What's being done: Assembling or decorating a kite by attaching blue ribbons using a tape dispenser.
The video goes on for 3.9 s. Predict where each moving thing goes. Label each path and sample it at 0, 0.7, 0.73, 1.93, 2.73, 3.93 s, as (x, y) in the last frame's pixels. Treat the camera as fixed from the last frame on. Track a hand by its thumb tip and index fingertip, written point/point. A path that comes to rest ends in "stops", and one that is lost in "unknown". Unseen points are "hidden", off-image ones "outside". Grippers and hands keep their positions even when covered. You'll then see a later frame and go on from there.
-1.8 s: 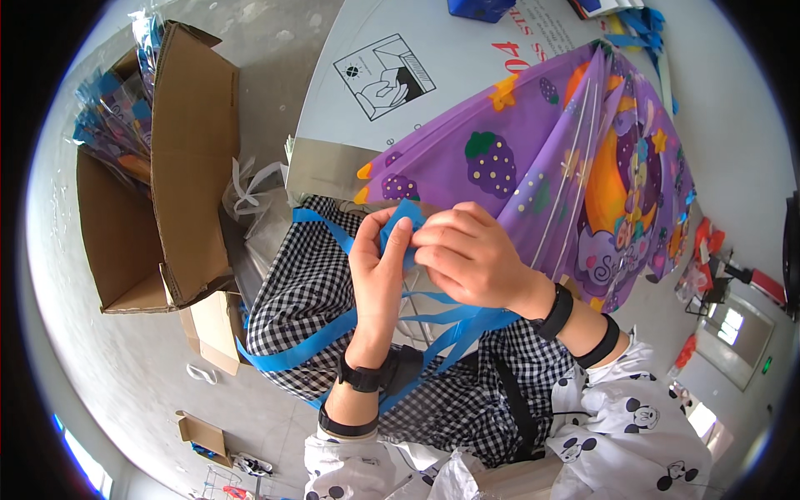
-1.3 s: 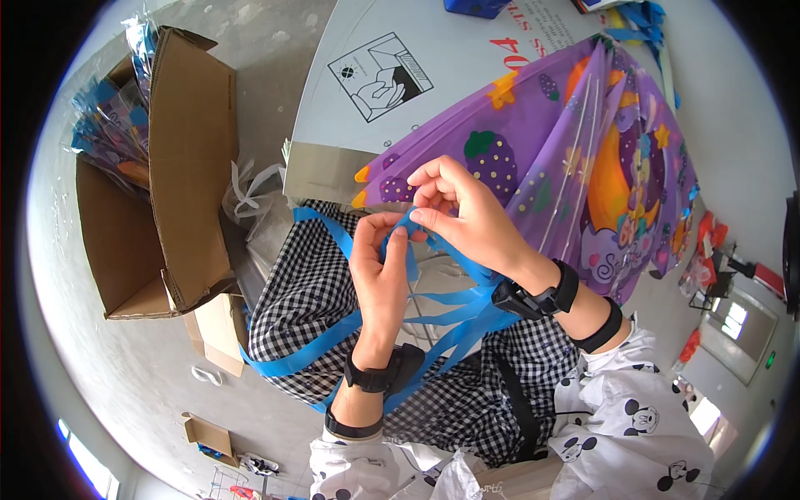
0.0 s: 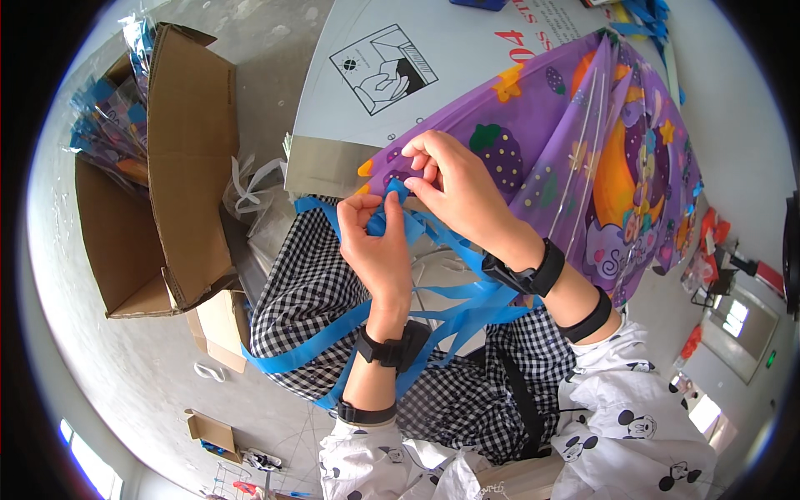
right hand: (414, 181)/(415, 156) (410, 184)/(412, 155) (410, 184)/(412, 155) outside outside (460, 12)/(451, 13)

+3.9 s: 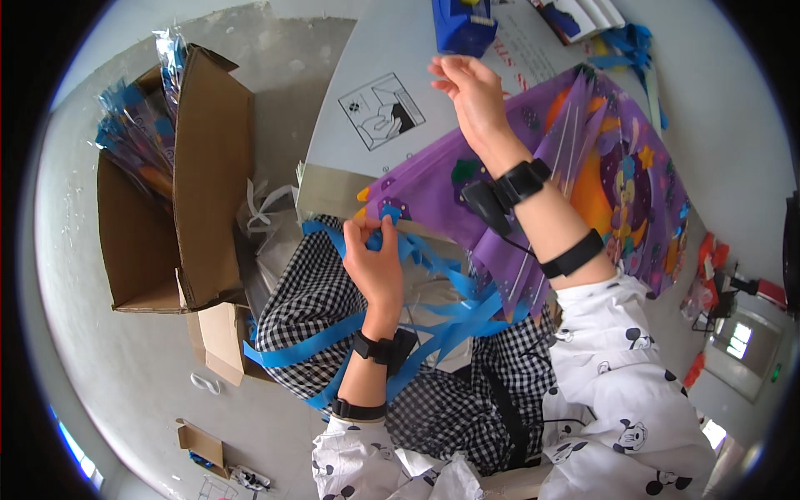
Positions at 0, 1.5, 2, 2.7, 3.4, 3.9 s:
left hand: (388, 218)/(377, 229) (390, 217)/(378, 227) (391, 218)/(378, 227) (392, 216)/(379, 225) (388, 215)/(375, 222) (373, 230)/(387, 246)
right hand: (445, 61)/(438, 62) (407, 195)/(378, 186) (406, 197)/(378, 187) (399, 201)/(381, 182) (396, 200)/(418, 164) (414, 176)/(408, 162)

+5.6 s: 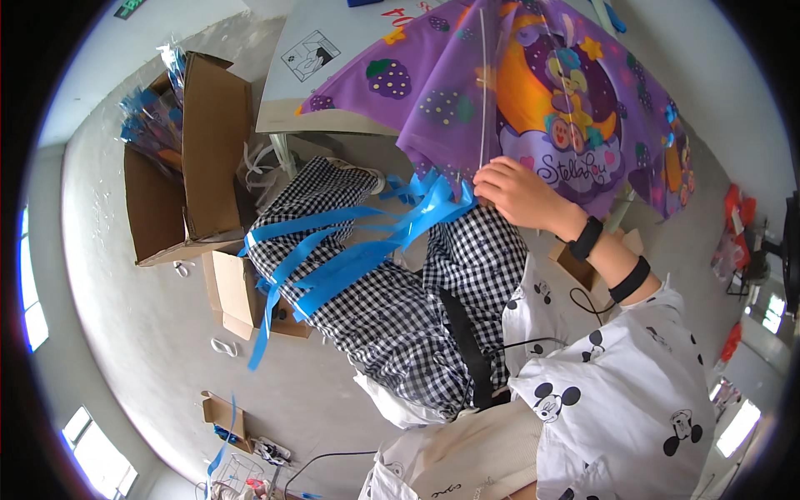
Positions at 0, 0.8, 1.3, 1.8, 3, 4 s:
blue ribbon strip: hidden (501, 298) (471, 297) (474, 284) (495, 294) (403, 254)
right hand: (492, 196)/(482, 191) (494, 309)/(492, 287) (487, 303)/(490, 292) (498, 286)/(509, 271) (515, 283)/(513, 263) (415, 220)/(411, 214)

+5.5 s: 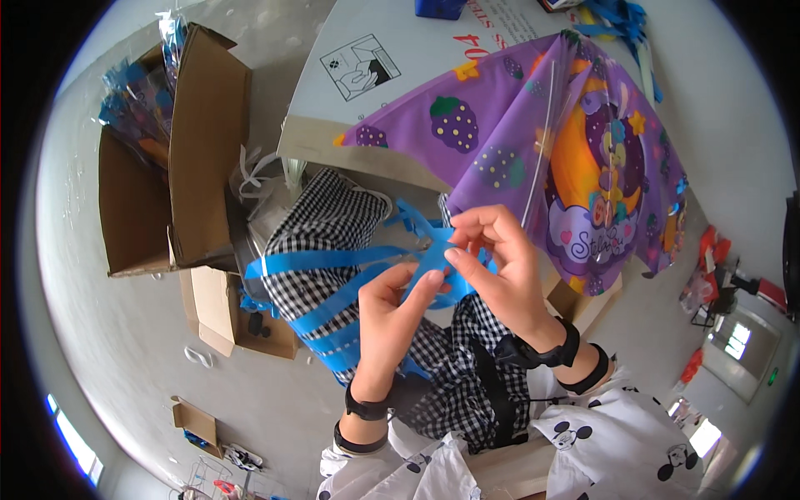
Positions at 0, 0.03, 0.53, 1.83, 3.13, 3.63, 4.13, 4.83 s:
blue ribbon strip: (432, 262) (428, 253) (364, 154) (392, 176) stops
left hand: (427, 271)/(437, 267) (427, 261)/(434, 262) (367, 159)/(369, 184) (394, 184)/(395, 201) (396, 178)/(396, 202) (395, 176)/(396, 200) stops
right hand: (455, 253)/(459, 226) (449, 242)/(453, 216) (410, 150)/(397, 125) (409, 163)/(417, 147) (406, 164)/(419, 149) (407, 164)/(420, 148) (503, 14)/(493, 10) outside

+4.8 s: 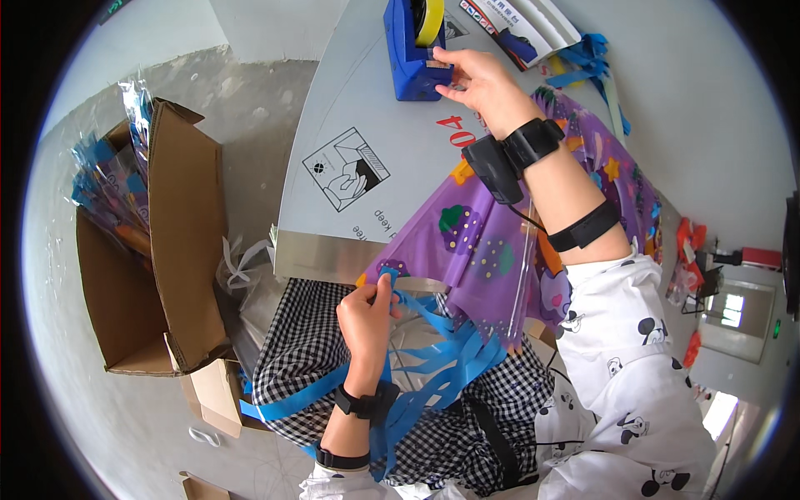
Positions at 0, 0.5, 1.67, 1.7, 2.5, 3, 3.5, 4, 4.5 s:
blue ribbon strip: (389, 278) (389, 277) (390, 276) (390, 277) (391, 274) (396, 302) (392, 272) (387, 314) (364, 330)
left hand: (387, 275)/(394, 297) (388, 275)/(394, 297) (390, 275)/(394, 298) (390, 275)/(394, 299) (390, 276)/(394, 297) (390, 277)/(395, 298) (392, 275)/(395, 295) (373, 281)/(382, 301) (339, 319)/(339, 322)
right hand: (434, 48)/(434, 53) (446, 59)/(450, 62) (402, 182)/(405, 182) (402, 195)/(406, 194) (406, 263)/(381, 248) (397, 266)/(375, 243) (403, 255)/(411, 220) (389, 267)/(405, 224) (379, 252)/(393, 220)

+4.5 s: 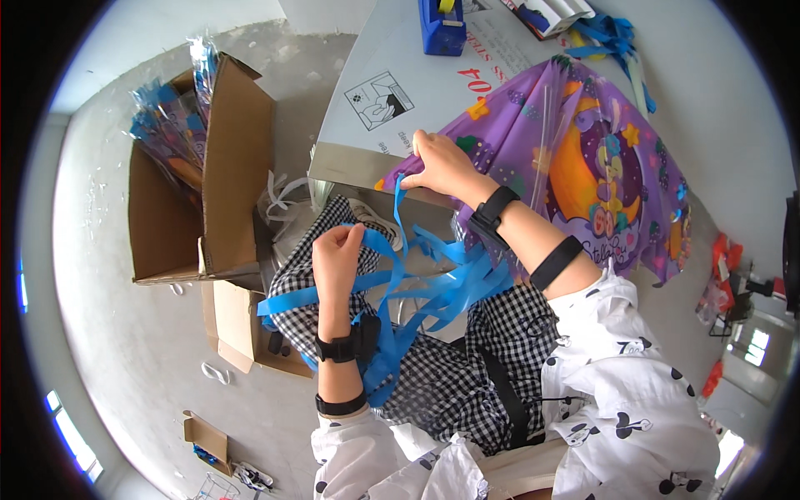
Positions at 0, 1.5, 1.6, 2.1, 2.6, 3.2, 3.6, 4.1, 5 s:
purple cartoon-print kite sheets: (556, 162) (574, 180) (584, 186) (586, 189) (579, 181) (561, 177) stops
blue ribbon strip: (381, 245) (310, 442) (311, 445) (343, 455) (353, 442) (314, 411) (326, 396) (313, 389) (308, 392)
bunch of blue ribbon tails: (456, 285) (456, 285) (456, 285) (456, 285) (456, 285) (456, 285) (386, 266) (385, 261) (364, 248)
left hand: (359, 225)/(359, 233) outside outside outside (300, 481)/(299, 472) (280, 467)/(278, 457) (307, 430)/(307, 419) (294, 422)/(295, 413) (286, 436)/(286, 426)
right hand: (405, 179)/(419, 152) (502, 233)/(498, 237) (488, 222)/(480, 219) (491, 201)/(482, 195) (484, 227)/(481, 233) (417, 201)/(415, 195) (407, 218)/(410, 185) (407, 222)/(419, 201) (319, 327)/(344, 285)

